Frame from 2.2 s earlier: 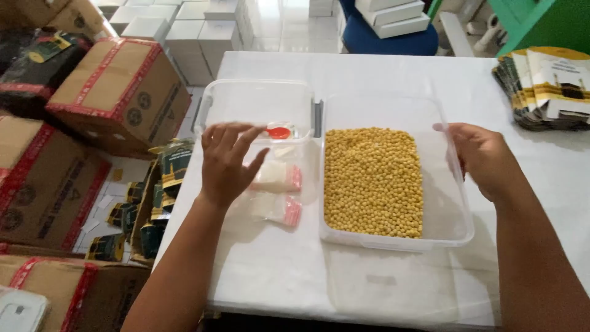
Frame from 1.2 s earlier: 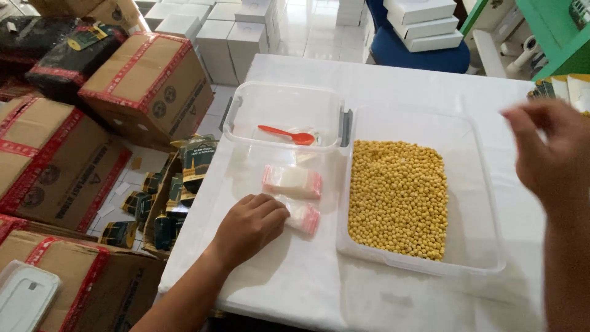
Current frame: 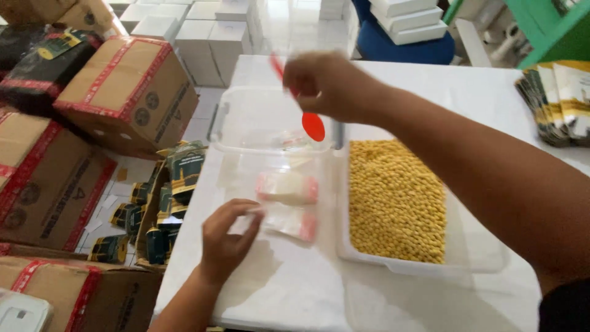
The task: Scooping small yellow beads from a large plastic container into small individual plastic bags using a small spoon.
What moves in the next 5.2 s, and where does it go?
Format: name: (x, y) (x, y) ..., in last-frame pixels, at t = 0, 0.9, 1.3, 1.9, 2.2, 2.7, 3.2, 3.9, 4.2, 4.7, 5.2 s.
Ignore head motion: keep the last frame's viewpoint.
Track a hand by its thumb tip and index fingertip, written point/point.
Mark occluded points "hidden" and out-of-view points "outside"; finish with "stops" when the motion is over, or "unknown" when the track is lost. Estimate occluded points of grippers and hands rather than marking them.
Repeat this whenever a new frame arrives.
red plastic spoon: (302, 104) (454, 132) (442, 131) (441, 134) (447, 136) (463, 127) (441, 139) (454, 133) (455, 134) (451, 132) (465, 152)
small clear zip bag: (255, 211) (397, 155) (403, 131) (412, 141) (409, 142) (408, 144) (411, 143) (417, 148) (418, 149) (414, 154) (402, 144)
left hand: (263, 216)/(259, 213) (394, 148)/(395, 154) (400, 137)/(404, 121) (422, 140)/(404, 159) (412, 138)/(404, 156) (408, 145)/(399, 159) (413, 145)/(400, 162) (423, 167)/(443, 127) (424, 165)/(437, 129) (416, 162)/(426, 143) (410, 153)/(416, 128)
right hand: (307, 98)/(292, 93) (420, 156)/(416, 152) (415, 158)/(412, 155) (404, 154)/(407, 155) (404, 157)/(407, 158) (421, 143)/(425, 142) (412, 152)/(418, 158) (423, 148)/(422, 155) (420, 141)/(423, 158) (411, 149)/(420, 144) (461, 111)/(428, 124)

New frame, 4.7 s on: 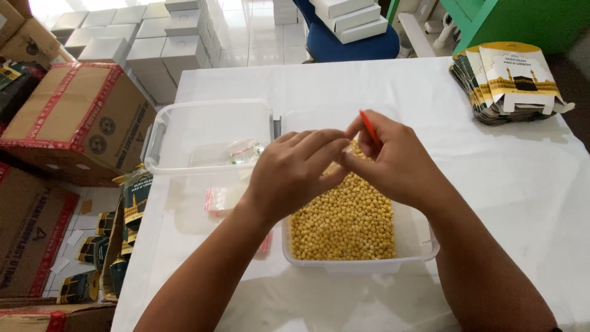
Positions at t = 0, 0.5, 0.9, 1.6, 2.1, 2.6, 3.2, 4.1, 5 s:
red plastic spoon: (372, 132) (386, 151) (360, 177) (329, 219) (348, 184) (346, 162) (352, 181) (369, 136) (341, 200)
small clear zip bag: (342, 157) (329, 148) (329, 143) (329, 152) (327, 150) (319, 140) (319, 148) (319, 158) (318, 141)
left hand: (345, 165)/(349, 146) (339, 157)/(339, 131) (341, 154)/(336, 126) (341, 158)/(340, 139) (342, 157)/(337, 133) (334, 155)/(325, 119) (335, 159)/(329, 128) (340, 168)/(333, 144) (334, 149)/(329, 125)
right hand: (337, 153)/(349, 146) (375, 111)/(352, 126) (367, 172)/(377, 168) (343, 214)/(341, 213) (371, 177)/(366, 179) (359, 147)/(359, 151) (356, 168)/(354, 178) (382, 126)/(396, 139) (347, 190)/(345, 196)

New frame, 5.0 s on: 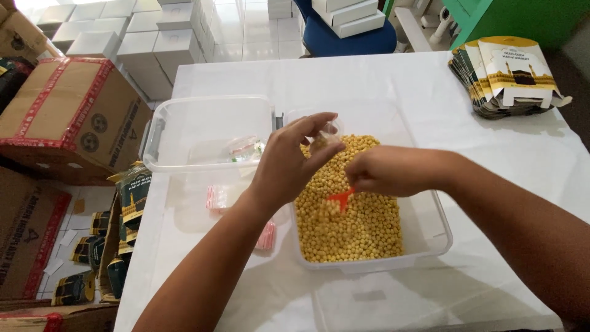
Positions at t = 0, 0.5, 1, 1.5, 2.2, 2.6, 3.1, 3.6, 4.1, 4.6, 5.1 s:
red plastic spoon: (347, 195) (395, 133) (383, 126) (386, 116) (355, 181) (348, 204) (384, 159) (387, 130) (386, 126) (349, 201) (349, 201)
small clear zip bag: (325, 135) (324, 143) (328, 147) (327, 143) (319, 125) (333, 143) (328, 152) (329, 154) (325, 151) (333, 168) (341, 163)
left hand: (342, 142)/(336, 118) (344, 151)/(337, 125) (347, 158)/(341, 129) (346, 153)/(339, 126) (333, 132)/(331, 115) (347, 144)/(347, 128) (350, 166)/(343, 142) (352, 165)/(341, 140) (348, 159)/(338, 137) (352, 159)/(328, 157) (349, 148)/(341, 149)
right hand: (353, 184)/(351, 190) (412, 126)/(407, 133) (402, 118)/(398, 123) (415, 112)/(412, 117) (368, 171)/(372, 174) (360, 193)/(365, 197) (396, 155)/(400, 162) (407, 122)/(409, 134) (405, 118)/(408, 129) (342, 185)/(343, 157) (350, 153)/(351, 157)

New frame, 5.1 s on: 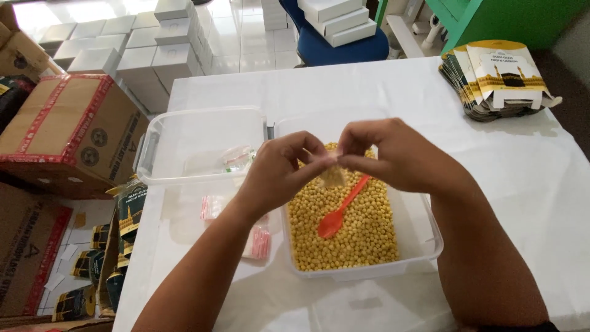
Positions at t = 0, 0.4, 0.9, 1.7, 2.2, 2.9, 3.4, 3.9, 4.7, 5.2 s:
small clear zip bag: (330, 172) (335, 159) (336, 157) (332, 161) (233, 121) hidden hidden (201, 165) stops
small clear zip bag: hidden hidden hidden hidden hidden hidden hidden hidden (223, 215) (233, 163)
clear plastic wrapper with green and red print: (238, 160) (238, 160) (238, 160) (238, 160) (238, 160) (238, 160) (226, 162) (163, 250) hidden hidden
left hand: (336, 156)/(329, 158) (322, 149)/(327, 145) (324, 150)/(326, 150) (318, 149)/(321, 149) (225, 116)/(212, 88) (217, 144)/(226, 143) (229, 143)/(228, 151) (166, 229)/(181, 211) (220, 224)/(216, 222) (245, 158)/(239, 155)
right hand: (338, 161)/(340, 165) (351, 145)/(350, 148) (346, 149)/(350, 152) (354, 150)/(355, 153) (334, 156)/(341, 160) (333, 166)/(340, 169) (332, 168)/(340, 171) (334, 168)/(341, 170) (332, 170)/(338, 172) (339, 156)/(345, 158)

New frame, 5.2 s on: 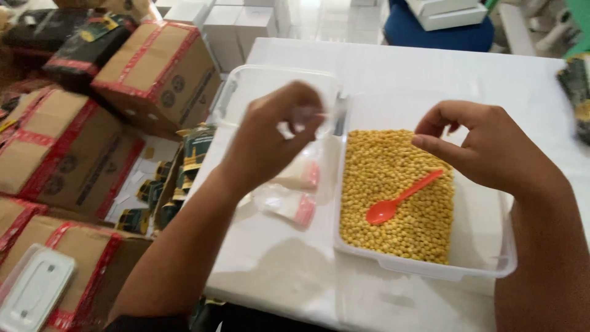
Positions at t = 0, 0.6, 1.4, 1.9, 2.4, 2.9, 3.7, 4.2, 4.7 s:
red plastic spoon: (400, 198) (400, 198) (400, 198) (400, 198) (400, 198) (400, 198) (400, 198) (400, 199) (392, 161)
small clear zip bag: (309, 118) (420, 121) (422, 124) (421, 126) (424, 130) (425, 123) (437, 124) (417, 112) (409, 105)
left hand: (321, 117)/(318, 112) (425, 124)/(432, 73) (436, 121)/(405, 129) (427, 111)/(412, 129) (433, 121)/(418, 136) (427, 136)/(432, 114) (441, 132)/(457, 106) (426, 127)/(435, 96) (419, 118)/(424, 78)
right hand: (415, 140)/(421, 145) (421, 130)/(430, 133) (418, 125)/(425, 133) (418, 132)/(422, 135) (424, 132)/(431, 136) (440, 125)/(448, 121) (437, 120)/(452, 112) (419, 176)/(405, 171) (412, 158)/(414, 162)

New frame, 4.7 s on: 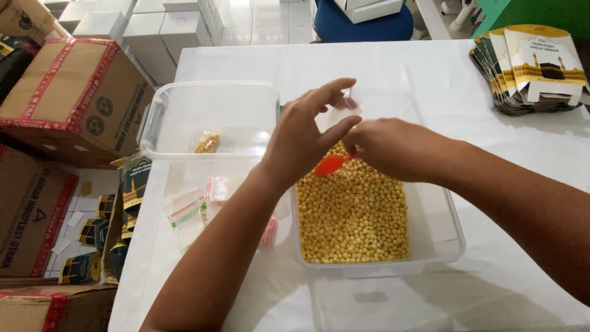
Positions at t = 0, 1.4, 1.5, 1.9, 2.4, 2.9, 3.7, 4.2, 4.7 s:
red plastic spoon: (341, 160) (419, 113) (419, 116) (417, 116) (404, 132) (352, 188) (420, 113) (414, 114) (395, 150)
small clear zip bag: (345, 107) (348, 131) (348, 132) (346, 133) (350, 114) (343, 105) (347, 131) (348, 133) (356, 117)
left hand: (356, 119)/(354, 79) (368, 141)/(372, 114) (369, 144)/(371, 115) (367, 144)/(371, 115) (361, 123)/(358, 92) (355, 114)/(353, 81) (366, 140)/(369, 110) (367, 142)/(370, 114) (362, 123)/(362, 92)
right hand: (358, 157)/(361, 159) (431, 110)/(437, 109) (430, 112)/(434, 114) (431, 114)/(434, 112) (435, 127)/(429, 136) (359, 181)/(361, 186) (432, 109)/(436, 108) (424, 108)/(430, 112) (418, 144)/(420, 154)

